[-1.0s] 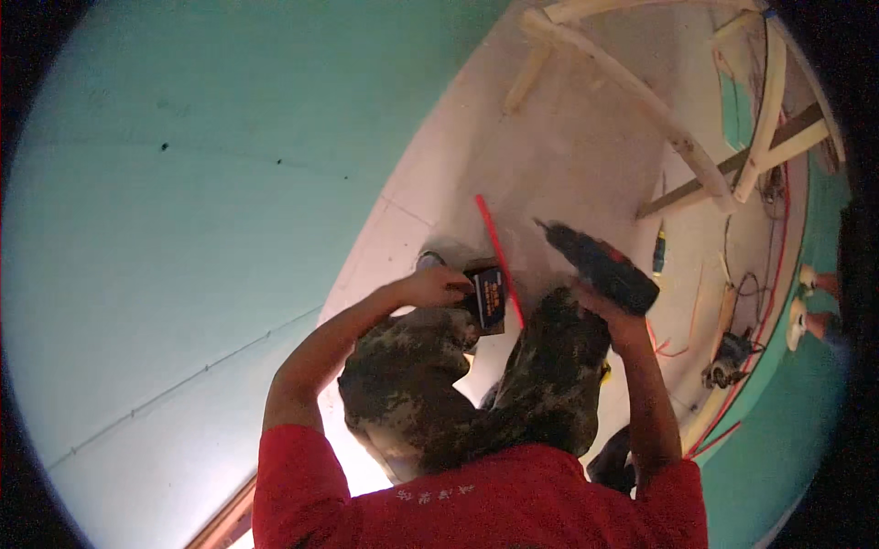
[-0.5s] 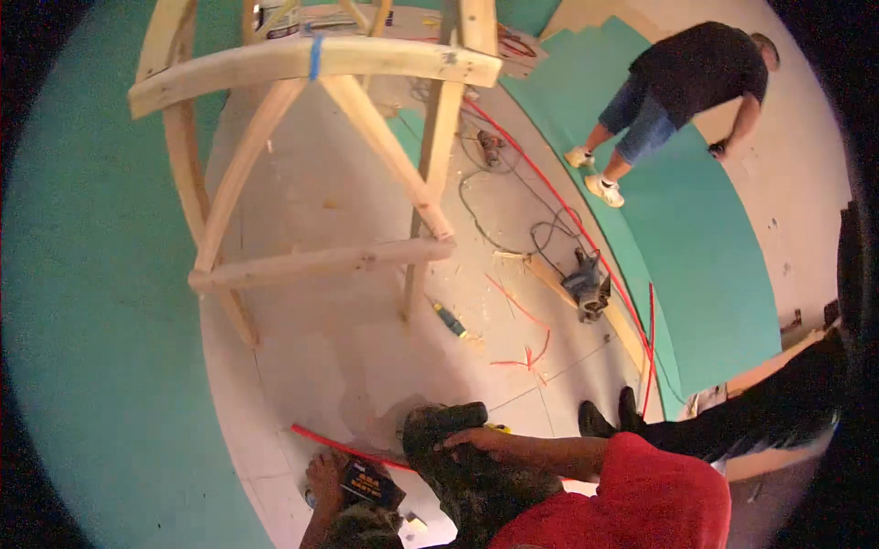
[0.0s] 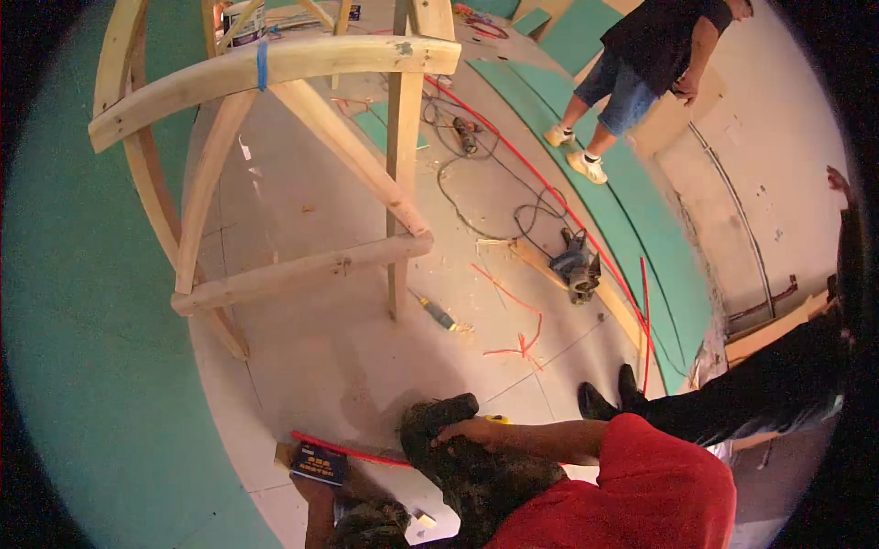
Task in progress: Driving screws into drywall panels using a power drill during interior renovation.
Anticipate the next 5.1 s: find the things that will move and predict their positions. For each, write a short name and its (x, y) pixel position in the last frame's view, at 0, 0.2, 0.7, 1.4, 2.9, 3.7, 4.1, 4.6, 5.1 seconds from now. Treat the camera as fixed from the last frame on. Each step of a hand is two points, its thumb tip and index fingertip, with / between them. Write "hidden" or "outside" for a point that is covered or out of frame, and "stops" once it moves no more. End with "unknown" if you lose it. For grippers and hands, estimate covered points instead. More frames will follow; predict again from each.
cordless power drill: (439, 414) (440, 414) (434, 413) (353, 472) hidden hidden hidden hidden hidden
left hand: (296, 464)/(305, 455) (297, 466)/(305, 456) (291, 466)/(300, 455) (224, 537)/(220, 521) unknown
right hand: (439, 440)/(433, 443) (441, 441)/(435, 444) (438, 438)/(433, 440) (372, 511)/(350, 496) unknown

